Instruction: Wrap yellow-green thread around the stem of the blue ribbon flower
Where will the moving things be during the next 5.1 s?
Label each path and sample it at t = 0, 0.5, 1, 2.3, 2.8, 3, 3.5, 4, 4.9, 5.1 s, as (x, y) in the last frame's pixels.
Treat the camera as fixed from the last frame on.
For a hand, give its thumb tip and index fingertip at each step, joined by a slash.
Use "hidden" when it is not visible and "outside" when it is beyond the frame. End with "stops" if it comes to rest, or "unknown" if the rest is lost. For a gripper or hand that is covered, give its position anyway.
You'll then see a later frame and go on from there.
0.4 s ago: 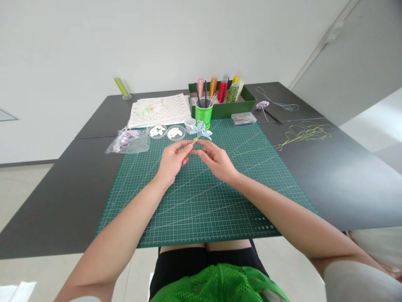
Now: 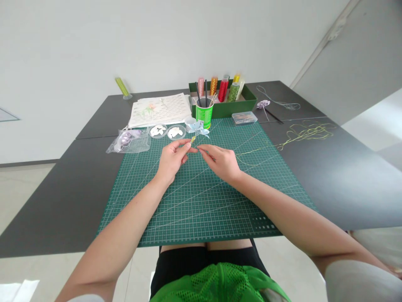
light blue ribbon flower: (197, 129) (207, 143) (218, 169) (194, 130) (195, 135) (203, 144) (218, 166) (223, 170) (203, 134) (199, 131)
left hand: (192, 143)/(193, 142) (196, 154)/(196, 157) (203, 170)/(205, 175) (186, 143)/(188, 143) (188, 146)/(189, 147) (194, 153)/(195, 156) (205, 168)/(208, 172) (207, 172)/(210, 176) (196, 146)/(194, 151) (193, 144)/(191, 150)
right hand: (201, 151)/(196, 151) (209, 153)/(202, 157) (211, 149)/(211, 157) (206, 154)/(206, 159) (204, 157)/(202, 162) (204, 157)/(203, 162) (207, 151)/(206, 155) (207, 151)/(208, 155) (205, 156)/(205, 158) (205, 156)/(204, 158)

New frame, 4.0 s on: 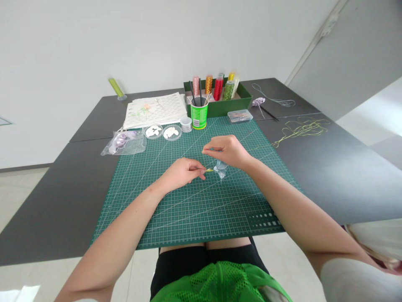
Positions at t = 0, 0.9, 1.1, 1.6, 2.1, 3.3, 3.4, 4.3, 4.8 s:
light blue ribbon flower: (219, 169) (198, 133) (194, 130) (196, 136) (209, 159) (219, 165) (219, 163) (186, 126) (167, 119)
left hand: (204, 172)/(206, 176) (191, 145)/(189, 151) (188, 144)/(187, 150) (187, 146)/(186, 151) (194, 160)/(196, 164) (203, 167)/(203, 171) (203, 167)/(202, 169) (184, 142)/(185, 140) (171, 134)/(171, 133)
right hand: (202, 150)/(204, 155) (201, 156)/(201, 158) (200, 155)/(200, 158) (201, 153)/(202, 157) (201, 152)/(200, 153) (204, 146)/(202, 147) (203, 147)/(203, 148) (215, 137)/(214, 140) (247, 128)/(246, 129)

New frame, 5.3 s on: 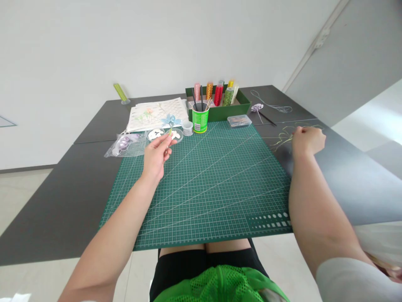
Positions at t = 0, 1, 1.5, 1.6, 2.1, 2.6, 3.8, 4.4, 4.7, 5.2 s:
light blue ribbon flower: (171, 122) (203, 141) (204, 142) (204, 142) (211, 148) (213, 154) (216, 166) (226, 184) (229, 187) (226, 175)
yellow-green thread: (288, 138) (296, 137) (296, 137) (296, 137) (298, 135) (295, 132) (286, 133) (290, 134) stops
left hand: (174, 138)/(173, 136) (198, 154)/(200, 151) (199, 154)/(196, 152) (199, 155)/(197, 153) (199, 158)/(202, 168) (203, 165)/(206, 175) (200, 174)/(204, 178) (206, 186)/(213, 192) (208, 186)/(214, 194) (206, 178)/(207, 184)
right hand: (297, 132)/(296, 131) (199, 147)/(192, 153) (195, 151)/(198, 154) (195, 151)/(198, 155) (201, 157)/(204, 161) (206, 162)/(204, 166) (215, 176)/(207, 176) (216, 167)/(208, 165) (215, 163)/(208, 162) (213, 162)/(208, 163)

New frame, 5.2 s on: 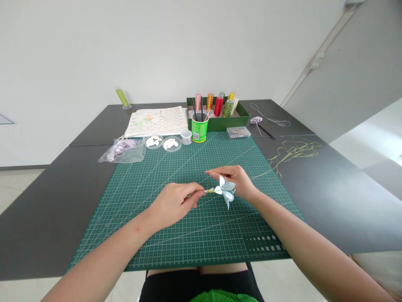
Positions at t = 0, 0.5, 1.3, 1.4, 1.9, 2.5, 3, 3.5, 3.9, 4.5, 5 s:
light blue ribbon flower: (224, 190) (202, 160) (199, 164) (204, 168) (217, 194) (225, 203) (227, 201) (221, 185) (202, 161) (195, 154) (198, 157)
left hand: (202, 192)/(204, 199) (186, 171)/(190, 172) (187, 172)/(188, 175) (190, 175)/(190, 180) (201, 192)/(199, 201) (205, 200)/(204, 207) (206, 199)/(206, 203) (202, 191)/(203, 192) (194, 174)/(195, 169) (190, 169)/(192, 167) (194, 171)/(195, 171)
right hand: (210, 175)/(205, 175) (206, 180)/(205, 185) (208, 195)/(203, 198) (210, 192)/(203, 195) (214, 187)/(205, 186) (212, 176)/(205, 175) (211, 174)/(205, 174) (209, 178)/(207, 181) (209, 179)/(205, 183) (223, 162)/(218, 159) (206, 182)/(197, 168)

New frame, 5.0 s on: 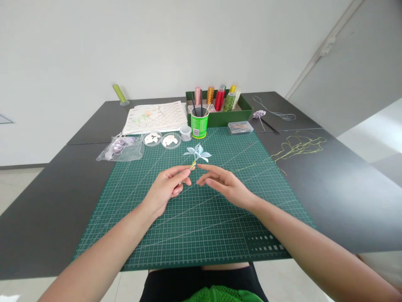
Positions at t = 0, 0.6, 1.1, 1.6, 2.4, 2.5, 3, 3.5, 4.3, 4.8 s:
light blue ribbon flower: (197, 154) (199, 156) (210, 173) (220, 200) (227, 205) (227, 205) (214, 175) (200, 159) (215, 198) (223, 207)
left hand: (192, 170)/(194, 169) (193, 170)/(196, 170) (200, 182)/(203, 183) (205, 200)/(208, 206) (209, 205)/(210, 210) (209, 204)/(209, 210) (200, 184)/(201, 189) (191, 171)/(194, 170) (203, 199)/(206, 205) (206, 209)/(208, 216)
right hand: (205, 180)/(196, 166) (210, 183)/(203, 180) (214, 185)/(204, 186) (210, 184)/(205, 185) (207, 180)/(207, 182) (207, 180)/(207, 181) (208, 180)/(212, 186) (207, 183)/(206, 187) (210, 186)/(207, 189) (209, 186)/(206, 188)

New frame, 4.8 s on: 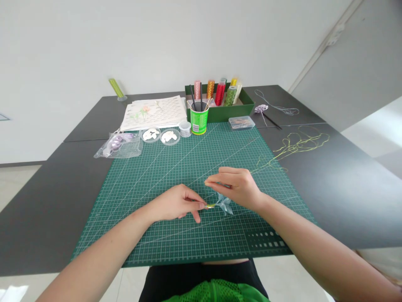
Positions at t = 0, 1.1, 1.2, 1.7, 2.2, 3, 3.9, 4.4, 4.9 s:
light blue ribbon flower: (223, 204) (215, 198) (217, 199) (225, 205) (227, 209) (209, 164) (211, 171) (216, 190) (207, 166)
left hand: (206, 206)/(208, 213) (206, 196)/(203, 210) (207, 198)/(204, 212) (209, 203)/(207, 211) (210, 207)/(208, 213) (197, 176)/(197, 181) (197, 181)/(200, 180) (203, 192)/(204, 202) (196, 178)/(199, 178)
right hand: (209, 183)/(206, 185) (211, 189)/(207, 190) (211, 188)/(207, 189) (209, 185)/(207, 187) (209, 179)/(208, 182) (208, 179)/(214, 188) (213, 184)/(209, 187) (212, 184)/(209, 186) (211, 191)/(209, 192)

